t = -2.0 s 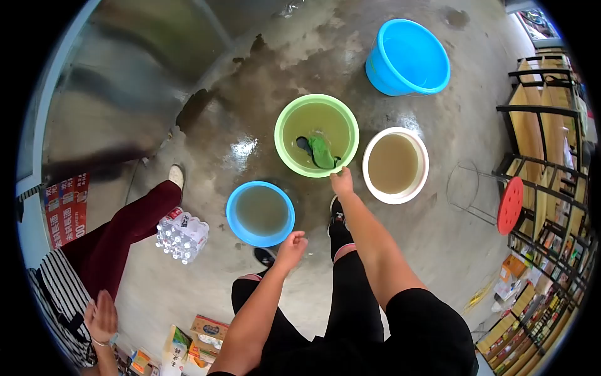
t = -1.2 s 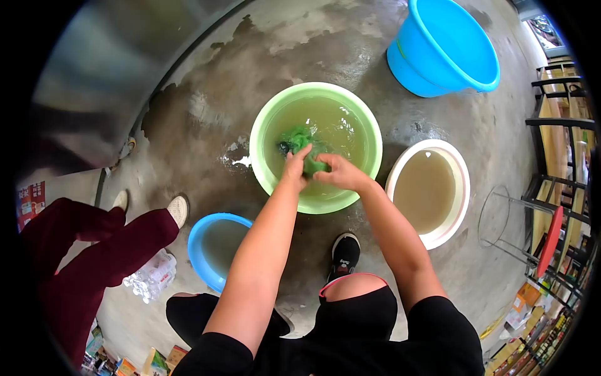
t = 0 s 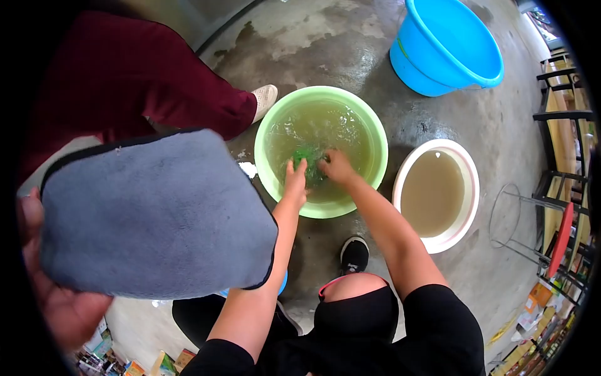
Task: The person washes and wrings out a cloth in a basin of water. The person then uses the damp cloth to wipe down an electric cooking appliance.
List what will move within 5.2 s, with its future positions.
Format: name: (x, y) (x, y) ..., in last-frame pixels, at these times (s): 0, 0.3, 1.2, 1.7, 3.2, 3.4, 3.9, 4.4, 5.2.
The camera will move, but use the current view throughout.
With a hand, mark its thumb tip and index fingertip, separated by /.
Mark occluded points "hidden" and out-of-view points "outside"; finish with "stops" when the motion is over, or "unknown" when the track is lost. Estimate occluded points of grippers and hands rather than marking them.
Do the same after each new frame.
green cloth with dark backing: (311, 163) (317, 161) (320, 182) (322, 192) (328, 183) stops
gray cloth with black trim: (158, 214) (158, 214) (276, 174) (242, 204) (311, 146) (315, 157) (306, 152) (292, 158) (305, 145)
left hand: (306, 160)/(291, 158) (299, 152)/(310, 154) (309, 179)/(305, 170) (332, 197)/(323, 178) (306, 138)/(313, 138) (310, 141)/(314, 146) (302, 183)/(299, 172) (285, 141)/(300, 138) (286, 153)/(274, 154)
right hand: (319, 166)/(319, 154) (320, 162)/(326, 148) (275, 254)/(251, 158) (302, 156)/(305, 151) (309, 136)/(315, 136) (315, 131)/(314, 142) (319, 159)/(319, 142) (285, 189)/(282, 172) (328, 143)/(334, 141)

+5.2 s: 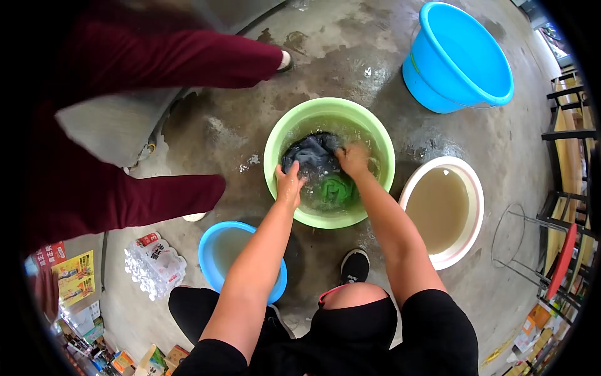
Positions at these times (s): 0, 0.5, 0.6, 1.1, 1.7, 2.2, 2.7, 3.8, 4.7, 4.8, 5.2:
gray cloth with black trim: (313, 155) (304, 167) (303, 175) (314, 162) (310, 173) (317, 162) (321, 171) (320, 171) (319, 187) (318, 183) (308, 194)
left hand: (295, 162)/(283, 161) (300, 156)/(310, 152) (299, 161)/(309, 158) (299, 166)/(291, 162) (299, 159)/(309, 157) (302, 166)/(293, 163) (304, 161)/(318, 156) (304, 159)/(317, 158) (313, 163)/(322, 163) (308, 162)/(310, 162) (343, 208)/(344, 204)
right hand: (337, 154)/(343, 153) (285, 190)/(295, 175) (293, 179)/(302, 166) (328, 155)/(333, 151) (299, 168)/(308, 162) (332, 145)/(336, 147) (330, 145)/(326, 147) (321, 147)/(321, 147) (302, 195)/(308, 180) (318, 167)/(327, 167) (313, 164)/(305, 172)

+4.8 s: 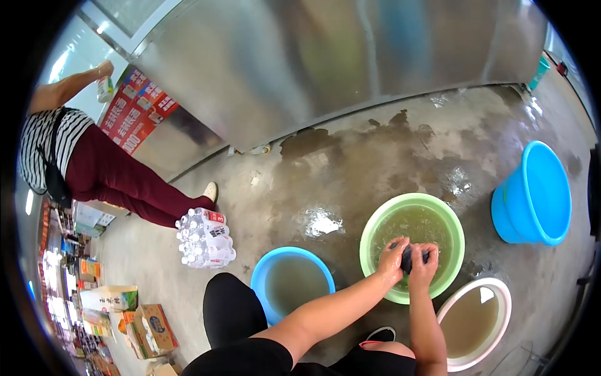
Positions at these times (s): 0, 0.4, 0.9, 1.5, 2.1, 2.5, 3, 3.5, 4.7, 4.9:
green cloth with dark backing: (439, 271) (439, 271) (439, 271) (439, 271) (439, 271) (439, 271) (396, 263) (416, 251) (410, 254) (406, 251)
gray cloth with black trim: (411, 258) (401, 262) (387, 267) (370, 272) (138, 156) (101, 61) hidden hidden hidden hidden
left hand: (406, 239)/(406, 240) (419, 283)/(422, 280) (405, 308)/(408, 302) (363, 281)/(363, 263) (125, 148)/(138, 146) (153, 134)/(156, 136) (371, 272)/(375, 263) (408, 230)/(419, 241) (389, 240)/(388, 239) (388, 248)/(388, 247)
right hand: (417, 246)/(421, 249) (411, 242)/(403, 245) (384, 271)/(383, 278) (394, 240)/(376, 250) (390, 281)/(390, 283) (392, 276)/(391, 279) (403, 271)/(418, 253) (409, 265)/(416, 252) (420, 261)/(431, 253) (413, 262)/(422, 256)

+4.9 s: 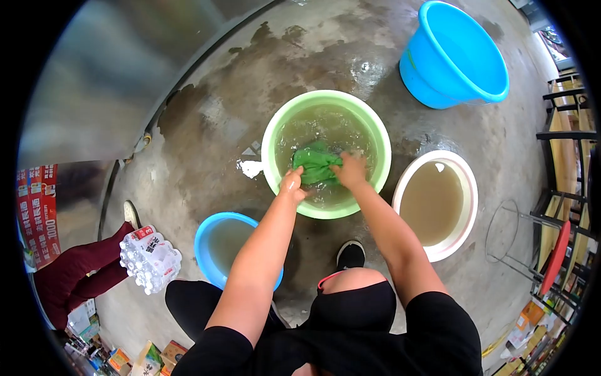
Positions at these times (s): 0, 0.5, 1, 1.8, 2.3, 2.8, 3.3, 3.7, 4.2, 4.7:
green cloth with dark backing: (316, 164) (324, 158) (326, 171) (306, 181) (323, 166) (307, 177) (316, 169) (331, 182) (329, 186) hidden
left hand: (301, 166)/(302, 165) (311, 151)/(322, 149) (317, 155)/(323, 160) (305, 155)/(312, 155) (308, 159)/(295, 162) (305, 164)/(313, 166) (307, 158)/(320, 169) (320, 160)/(339, 168) (340, 185)/(344, 181) (346, 181)/(335, 175)
right hand: (335, 168)/(343, 157) (312, 168)/(326, 147) (327, 147)/(323, 154) (298, 195)/(302, 174) (327, 162)/(336, 156) (305, 186)/(310, 170) (315, 179)/(321, 167) (333, 150)/(313, 164) (317, 168)/(308, 161) (320, 156)/(320, 158)

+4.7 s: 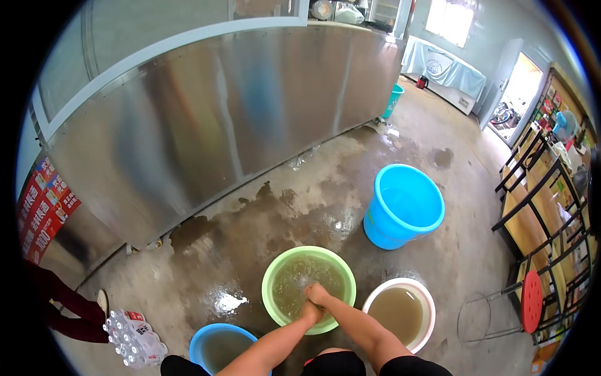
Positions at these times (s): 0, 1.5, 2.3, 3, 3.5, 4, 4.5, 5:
green cloth with dark backing: hidden outside hidden hidden (579, 193) (542, 130) (497, 97) (479, 67)
left hand: (325, 308)/(316, 305) outside unknown
right hand: (305, 291)/(304, 293) outside unknown

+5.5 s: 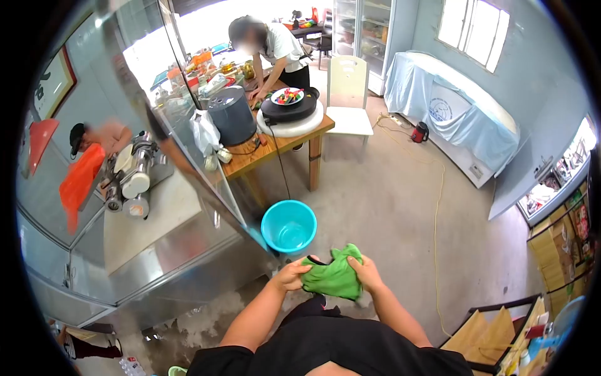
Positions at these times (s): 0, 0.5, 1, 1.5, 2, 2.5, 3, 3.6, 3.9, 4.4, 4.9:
green cloth with dark backing: (333, 274) (342, 200) (362, 147) (349, 127) (342, 109) (325, 104) (328, 101) (328, 95) (314, 84) (297, 94) (278, 100)
left hand: (310, 266)/(318, 260) (320, 188)/(319, 186) (346, 158)/(350, 167) (339, 121)/(343, 122) (329, 107)/(328, 109) (329, 109)/(329, 111) (321, 102)/(315, 101) (319, 112)/(311, 112) (311, 112)/(303, 112) (295, 109)/(290, 111) (289, 109)/(282, 112)
right hand: (351, 256)/(344, 257) (365, 194)/(361, 195) (358, 149)/(355, 146) (351, 121)/(352, 123) (340, 107)/(332, 107) (320, 97)/(312, 101) (326, 98)/(320, 101) (323, 93)/(317, 95) (309, 80)/(306, 79) (301, 95)/(291, 92) (277, 98)/(269, 98)

